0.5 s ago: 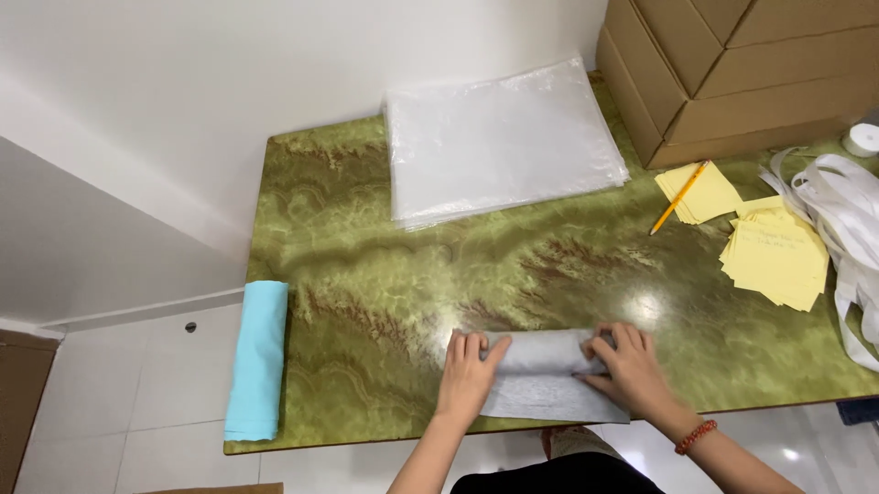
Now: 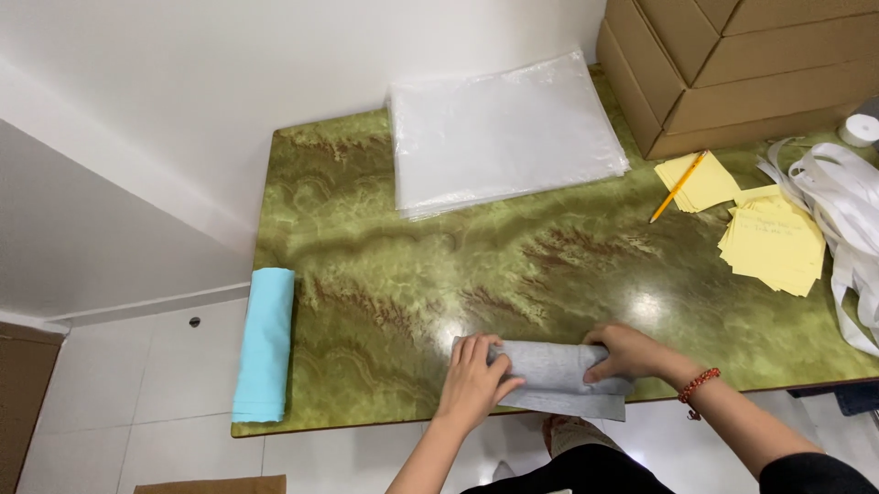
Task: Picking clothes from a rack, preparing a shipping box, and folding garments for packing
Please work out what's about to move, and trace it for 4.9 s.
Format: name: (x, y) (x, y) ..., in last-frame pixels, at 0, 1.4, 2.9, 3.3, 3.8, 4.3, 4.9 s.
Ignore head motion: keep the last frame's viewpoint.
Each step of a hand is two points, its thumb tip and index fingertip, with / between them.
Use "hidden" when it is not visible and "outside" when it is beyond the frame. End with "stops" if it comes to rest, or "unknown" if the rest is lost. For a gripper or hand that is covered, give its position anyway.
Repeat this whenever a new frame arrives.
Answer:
light gray garment: (552, 373) (329, 315) hidden hidden hidden hidden hidden
left hand: (523, 380)/(502, 365) (345, 345)/(314, 322) (673, 374)/(693, 366) outside unknown
right hand: (586, 382)/(582, 352) (503, 359)/(501, 315) (805, 386)/(784, 364) outside unknown

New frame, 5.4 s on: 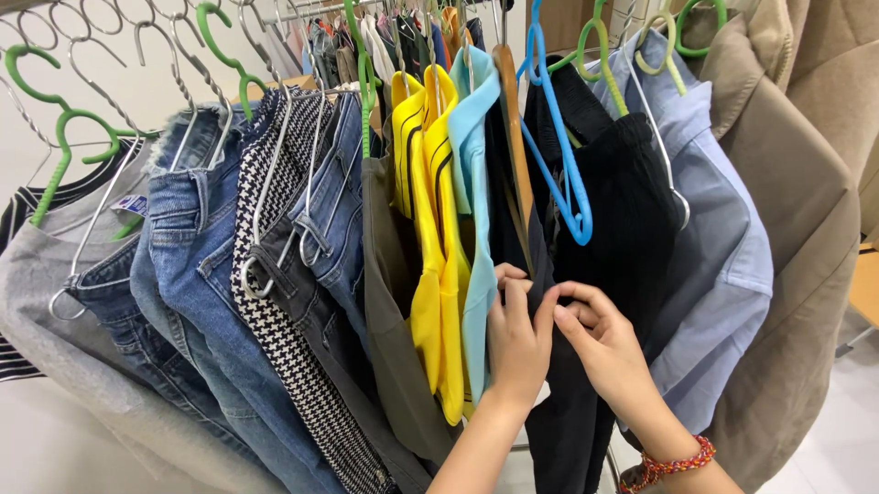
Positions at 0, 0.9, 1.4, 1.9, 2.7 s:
dark navy garment: (563, 384) (557, 407) (618, 453) outside outside
left hand: (550, 289)/(531, 299) (531, 332)/(549, 344) (582, 342)/(575, 345) (754, 443)/(763, 449) outside
right hand: (558, 310)/(552, 291) (566, 339)/(559, 349) (672, 357)/(662, 370) (810, 439)/(795, 477) (823, 456)/(807, 449)

